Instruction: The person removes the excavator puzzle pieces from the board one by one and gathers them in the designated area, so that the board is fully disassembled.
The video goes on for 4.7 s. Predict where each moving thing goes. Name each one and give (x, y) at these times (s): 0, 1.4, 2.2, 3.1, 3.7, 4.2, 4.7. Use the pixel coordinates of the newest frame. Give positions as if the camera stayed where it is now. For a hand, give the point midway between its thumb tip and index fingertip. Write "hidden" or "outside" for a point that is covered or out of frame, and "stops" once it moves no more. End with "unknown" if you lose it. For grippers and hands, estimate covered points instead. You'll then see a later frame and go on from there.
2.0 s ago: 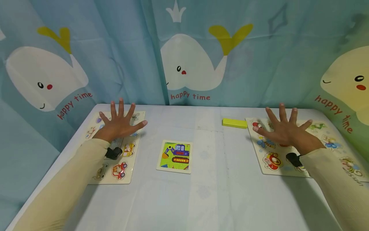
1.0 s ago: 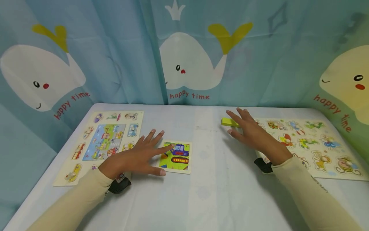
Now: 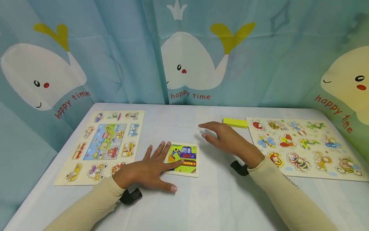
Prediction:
green jigsaw piece with excavator arm: (175, 151) (175, 151) (175, 149) (174, 148) (175, 147) (185, 144) (199, 142)
right hand: (207, 131) (182, 146) (181, 148) (182, 144) (180, 144) (191, 141) (206, 138)

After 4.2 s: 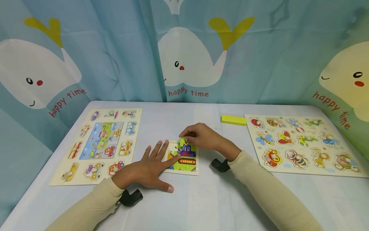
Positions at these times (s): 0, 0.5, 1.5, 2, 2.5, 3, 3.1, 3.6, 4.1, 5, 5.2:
green jigsaw piece with excavator arm: (183, 142) (198, 140) (205, 143) stops
right hand: (190, 139) (204, 136) (212, 141) (213, 141) (204, 133) (192, 140) (190, 142) (186, 147) (186, 147) stops

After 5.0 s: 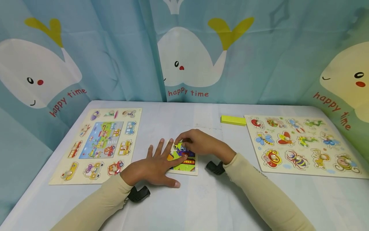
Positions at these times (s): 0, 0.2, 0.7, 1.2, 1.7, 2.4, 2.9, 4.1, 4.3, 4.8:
jigsaw piece with purple cab window: (180, 147) (181, 146) (182, 146) (192, 144) (205, 143) (217, 144) (217, 144) (218, 145) (218, 145) hidden
right hand: (186, 145) (187, 144) (189, 143) (200, 142) (212, 141) (223, 140) (224, 141) (220, 135) (216, 133) (202, 140)

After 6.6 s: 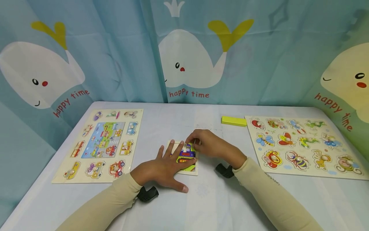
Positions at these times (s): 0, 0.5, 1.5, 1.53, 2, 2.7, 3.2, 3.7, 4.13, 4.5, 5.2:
green and purple corner jigsaw piece: (191, 148) (189, 147) (206, 143) (206, 143) (221, 144) (232, 146) stops
right hand: (197, 145) (195, 145) (212, 139) (213, 139) (227, 141) (238, 144) (238, 144) (235, 140) (223, 137) (215, 136) (195, 139)

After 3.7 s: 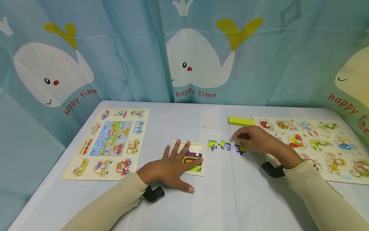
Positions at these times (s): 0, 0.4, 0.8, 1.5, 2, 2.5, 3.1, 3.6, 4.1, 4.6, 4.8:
green jigsaw piece with orange bucket: hidden hidden hidden (179, 156) (179, 156) (179, 156) (178, 155) (178, 155) (177, 155) (181, 152) (187, 150)
left hand: (205, 175) (206, 175) (204, 173) (193, 174) unknown
right hand: (242, 141) (230, 138) (222, 137) (202, 139) (191, 146) (188, 150) (188, 150) (184, 149) (183, 151) (188, 147) (193, 145)

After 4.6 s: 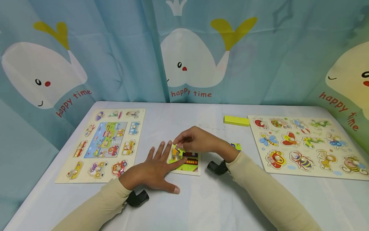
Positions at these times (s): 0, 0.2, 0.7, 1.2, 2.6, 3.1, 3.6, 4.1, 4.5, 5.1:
green jigsaw piece with orange bucket: (178, 152) (183, 150) (195, 148) (205, 152) (209, 158) stops
right hand: (184, 147) (189, 145) (201, 144) (211, 147) (213, 149) (206, 148) (197, 148) (192, 148) (192, 147) (189, 149)

